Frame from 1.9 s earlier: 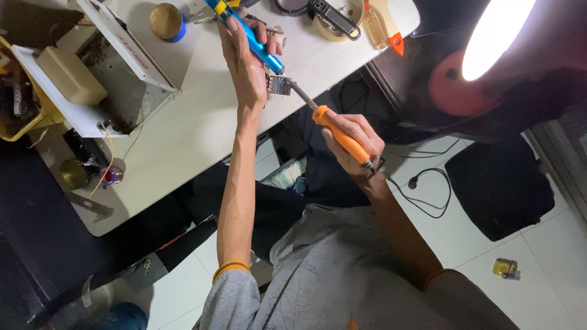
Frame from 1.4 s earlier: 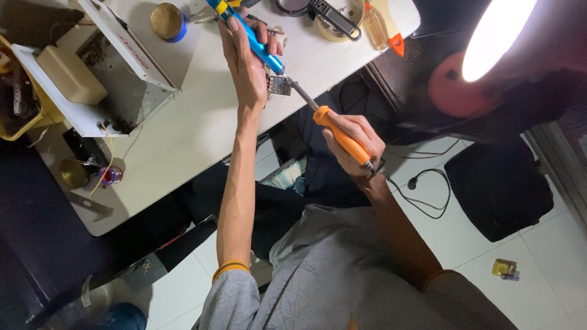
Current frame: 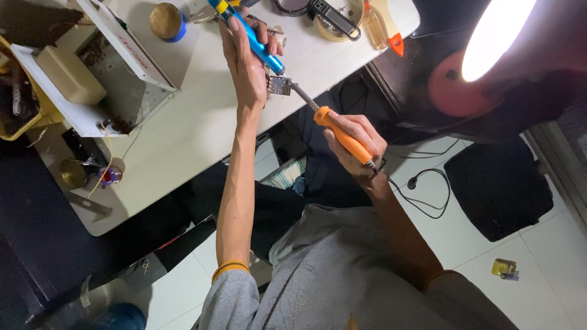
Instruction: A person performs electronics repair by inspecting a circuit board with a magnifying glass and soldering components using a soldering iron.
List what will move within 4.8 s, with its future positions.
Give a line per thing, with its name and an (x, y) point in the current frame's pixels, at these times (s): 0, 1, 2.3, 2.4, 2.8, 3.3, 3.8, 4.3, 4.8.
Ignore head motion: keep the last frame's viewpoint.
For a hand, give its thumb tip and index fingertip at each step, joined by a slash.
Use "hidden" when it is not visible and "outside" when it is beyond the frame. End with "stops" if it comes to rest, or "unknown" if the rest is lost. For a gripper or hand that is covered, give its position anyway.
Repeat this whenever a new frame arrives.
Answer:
orange-handled soldering iron: (331, 122) (360, 127) (370, 130) (368, 130) (350, 131) (334, 129) stops
blue desoldering pump: (248, 37) (220, 64) (207, 73) stops
left hand: (234, 26)/(250, 11) (223, 78)/(213, 54) (269, 110)/(256, 77) (268, 111)/(255, 78) (270, 109)/(258, 79) stops
right hand: (326, 132)/(333, 116) (357, 131)/(371, 122) (367, 133)/(379, 124) (366, 135)/(377, 123) (346, 140)/(354, 124) (331, 137)/(337, 123) (330, 135)/(337, 119) stops

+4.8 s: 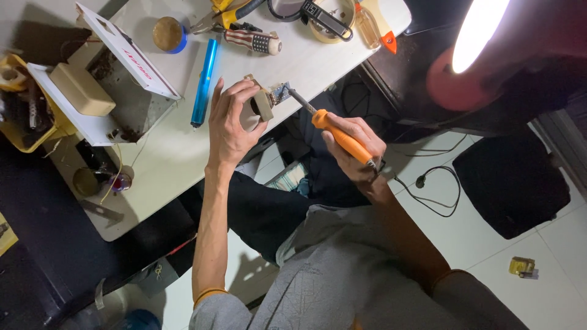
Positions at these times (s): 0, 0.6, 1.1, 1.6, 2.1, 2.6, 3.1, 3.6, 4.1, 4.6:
orange-handled soldering iron: (328, 126) (328, 124) (341, 125) (324, 131) (325, 128) (323, 129) (323, 130) (326, 128) (359, 120) (362, 125)
small transformer with attached circuit board: (264, 99) (265, 99) (260, 98) (258, 99) (259, 98) (259, 98) (259, 99) (261, 99) (272, 120) (266, 143)
left hand: (269, 112)/(258, 87) (269, 112)/(258, 87) (266, 114)/(247, 87) (268, 114)/(245, 87) (268, 114)/(246, 87) (267, 113)/(247, 87) (267, 113)/(248, 86) (267, 114)/(249, 87) (272, 127)/(275, 128) (269, 157)/(276, 166)
right hand: (324, 131)/(330, 116) (324, 130)/(328, 115) (338, 134)/(342, 119) (320, 142)/(324, 127) (321, 140)/(324, 125) (321, 141)/(323, 125) (321, 141)/(323, 125) (323, 137)/(328, 121) (358, 129)/(366, 113) (356, 133)/(370, 121)

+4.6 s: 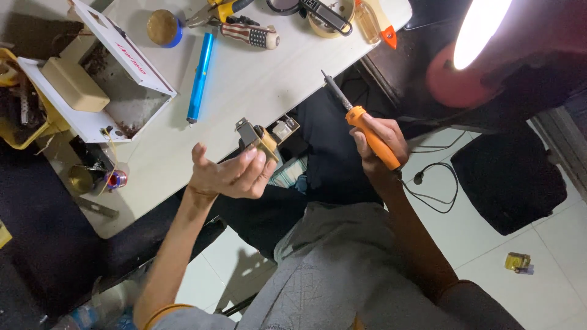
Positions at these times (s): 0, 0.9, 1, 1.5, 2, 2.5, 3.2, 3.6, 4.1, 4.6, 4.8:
orange-handled soldering iron: (360, 122) (363, 124) (366, 125) (368, 127) (370, 126) (370, 128) (361, 115) (360, 113) (377, 117) (372, 120) (365, 117)
small transformer with attached circuit board: (263, 139) (254, 121) (255, 117) (263, 139) (266, 149) (268, 159) (258, 140) (238, 109) (254, 90) (250, 95) (256, 109)
left hand: (266, 153)/(273, 163) (239, 127)/(264, 144) (238, 119)/(264, 138) (255, 149)/(272, 164) (254, 164)/(273, 180) (256, 171)/(272, 186) (244, 150)/(264, 168) (226, 116)/(248, 131) (256, 99)/(248, 91) (250, 103)/(251, 102) (246, 115)/(258, 125)
right hand: (355, 130)/(369, 118) (357, 132)/(369, 122) (360, 133)/(375, 123) (362, 133)/(374, 123) (364, 133)/(377, 125) (364, 134)/(378, 126) (354, 126)/(364, 110) (349, 127)/(353, 110) (365, 132)/(375, 121) (359, 132)/(364, 121) (350, 130)/(354, 125)

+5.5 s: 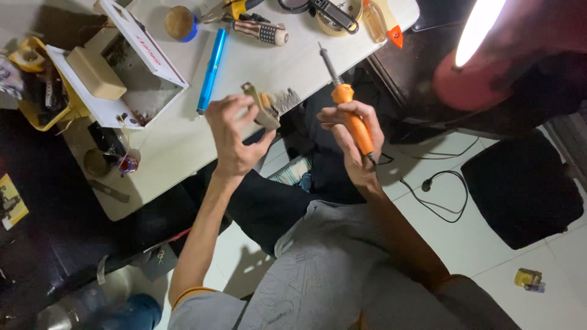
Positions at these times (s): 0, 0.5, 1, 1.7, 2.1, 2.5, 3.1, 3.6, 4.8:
orange-handled soldering iron: (346, 102) (356, 105) (363, 110) (361, 108) (356, 109) (353, 110) stops
small transformer with attached circuit board: (267, 105) (251, 88) (258, 82) (250, 84) (250, 83) (259, 84) (254, 83) stops
left hand: (273, 118)/(256, 111) (264, 102)/(236, 86) (236, 77)/(267, 86) (229, 79)/(262, 83) (229, 79)/(261, 83) (238, 79)/(267, 85) (232, 77)/(268, 85) stops
right hand: (337, 123)/(342, 105) (348, 124)/(350, 111) (353, 125)/(356, 114) (351, 124)/(352, 113) (347, 127)/(351, 114) (344, 126)/(346, 114) (345, 129)/(346, 117) stops

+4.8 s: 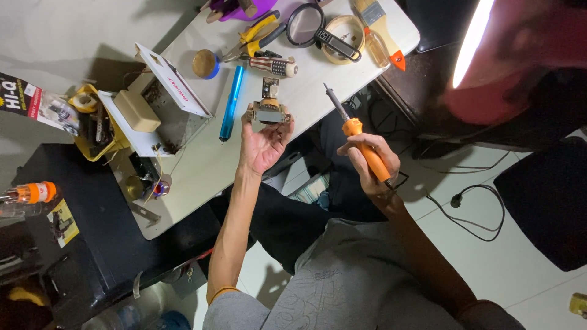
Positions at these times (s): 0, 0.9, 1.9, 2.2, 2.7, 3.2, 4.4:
small transformer with attached circuit board: (269, 108) (268, 109) (268, 109) (269, 110) (274, 109) (271, 109) (281, 114)
left hand: (249, 107)/(280, 109) (249, 106)/(280, 110) (248, 106)/(280, 110) (248, 106)/(280, 110) (252, 106)/(283, 112) (258, 107)/(266, 105) (289, 128)/(267, 107)
right hand: (349, 149)/(349, 138) (350, 150)/(351, 138) (351, 150)/(351, 138) (352, 149)/(351, 138) (352, 149)/(352, 139) (355, 150)/(354, 139) (360, 153)/(359, 124)

